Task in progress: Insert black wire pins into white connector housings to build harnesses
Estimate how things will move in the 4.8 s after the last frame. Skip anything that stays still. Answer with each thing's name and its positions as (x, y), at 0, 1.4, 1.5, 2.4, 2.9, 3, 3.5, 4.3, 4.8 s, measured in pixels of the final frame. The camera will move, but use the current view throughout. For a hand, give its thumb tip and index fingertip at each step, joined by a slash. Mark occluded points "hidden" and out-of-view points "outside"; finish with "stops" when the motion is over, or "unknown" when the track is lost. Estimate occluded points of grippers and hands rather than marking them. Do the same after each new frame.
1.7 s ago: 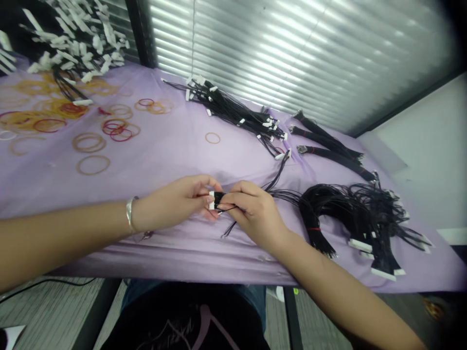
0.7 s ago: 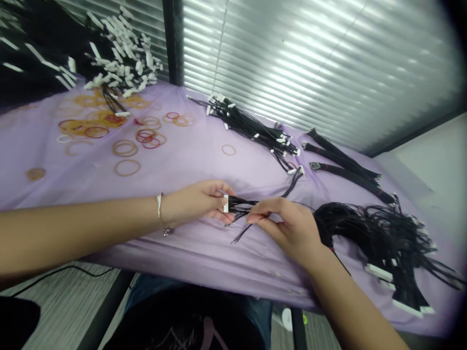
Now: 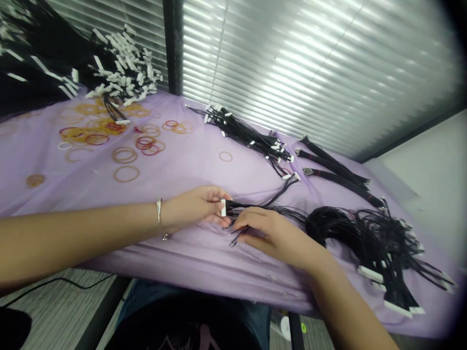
left hand: (233, 212)/(232, 203) (235, 211)/(233, 213) (234, 207)/(233, 209) (235, 203)/(237, 204) (234, 204)/(237, 207) stops
right hand: (241, 237)/(234, 234) (236, 215)/(235, 221) (240, 213)/(236, 216) (249, 206)/(250, 208) (250, 211)/(247, 212) (248, 211)/(246, 214) (247, 211)/(247, 216) (248, 212)/(246, 215) (245, 211)/(245, 215)

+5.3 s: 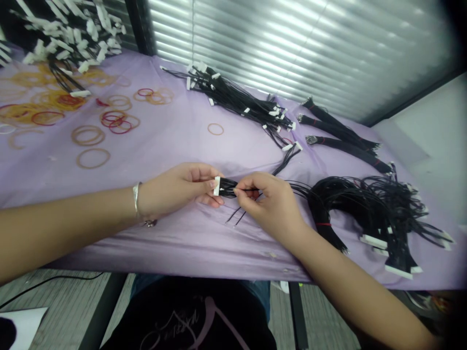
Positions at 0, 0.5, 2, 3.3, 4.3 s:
left hand: (224, 185)/(229, 189) (223, 186)/(230, 189) (220, 188)/(227, 191) (225, 201)/(236, 198) (222, 190)/(230, 191)

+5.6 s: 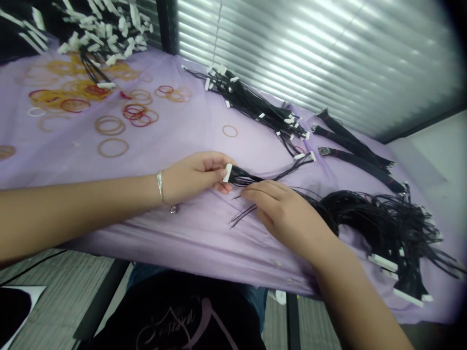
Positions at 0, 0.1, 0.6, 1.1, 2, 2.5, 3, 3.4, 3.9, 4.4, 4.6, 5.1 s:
black wire harness with white connectors: (239, 176) (239, 177) (243, 179) (240, 185) (243, 190) stops
left hand: (228, 173)/(238, 173) (227, 174)/(237, 174) (230, 172)/(239, 175) (236, 186)/(241, 189) (234, 191)/(242, 189) (236, 193)/(242, 190) (235, 194)/(242, 190) (233, 192)/(241, 189) (233, 192)/(243, 189) (234, 192)/(242, 190) (232, 190)/(242, 188) (234, 193)/(241, 190)
right hand: (254, 204)/(240, 196) (257, 205)/(239, 194) (257, 212)/(253, 213) (249, 200)/(242, 201) (258, 189)/(255, 195) stops

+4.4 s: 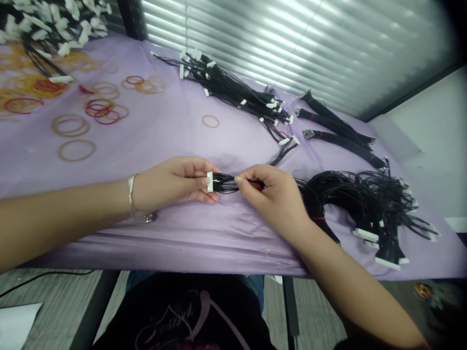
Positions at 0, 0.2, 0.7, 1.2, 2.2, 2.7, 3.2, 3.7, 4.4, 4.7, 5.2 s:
black wire harness with white connectors: (223, 183) (223, 182) (224, 182) (224, 184) (224, 184) (222, 186) (220, 190) (226, 178) (237, 175) (221, 179) (223, 179)
left hand: (216, 185)/(224, 182) (215, 183)/(224, 180) (217, 186)/(223, 182) (216, 185)/(224, 182) (219, 186)/(226, 184) (217, 191)/(225, 186) (217, 197)/(222, 189) (215, 177)/(222, 176) (221, 179)/(219, 172) (219, 182)/(217, 172) (221, 185)/(223, 174)
right hand: (239, 180)/(239, 187) (237, 181)/(238, 188) (238, 181)/(238, 188) (237, 182)/(240, 192) (237, 183)/(237, 194) (230, 187)/(233, 197) (225, 189)/(226, 197) (245, 174)/(234, 169) (276, 164)/(258, 144) (231, 172)/(231, 171) (229, 172)/(225, 169)

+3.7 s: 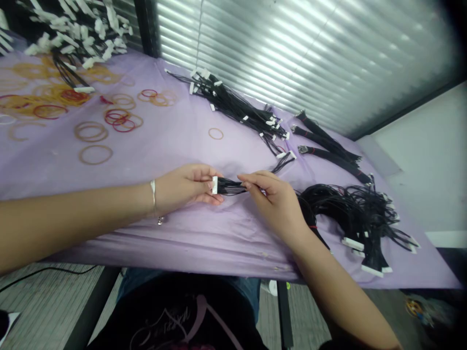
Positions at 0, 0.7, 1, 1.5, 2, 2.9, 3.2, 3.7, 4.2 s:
black wire harness with white connectors: (230, 187) (247, 184) (231, 188) (239, 190) (231, 188) (231, 189) (232, 190) (259, 199) (273, 169)
thick curved bundle of black wires: (325, 198) (325, 198) (325, 198) (325, 198) (325, 198) (325, 198) (325, 198) (325, 198) (316, 190)
left hand: (220, 185)/(227, 184) (227, 188)/(224, 181) (225, 190)/(223, 181) (226, 192)/(228, 183) (224, 189)/(225, 182) (225, 190)/(226, 184) (229, 193)/(224, 185) (235, 199)/(226, 193) (218, 144)/(215, 145)
right hand: (247, 184)/(237, 179) (275, 177)/(259, 158) (234, 181)/(234, 180) (234, 181)/(230, 178) (232, 189)/(226, 191) (229, 187)/(225, 193) (225, 186)/(222, 193) (254, 200)/(259, 190) (292, 218)/(304, 219)

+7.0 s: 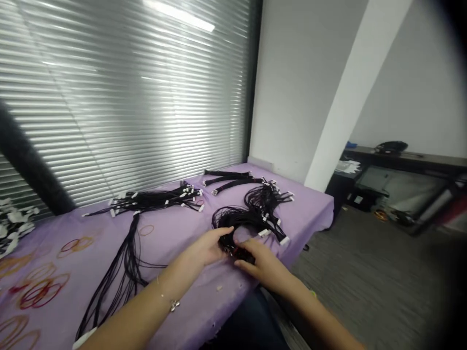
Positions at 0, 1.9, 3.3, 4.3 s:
thick curved bundle of black wires: (230, 217) (226, 218) (219, 214) (223, 214)
right hand: (239, 258)/(238, 247) (229, 250)/(228, 253) (280, 220)/(274, 210) (263, 228)/(268, 219)

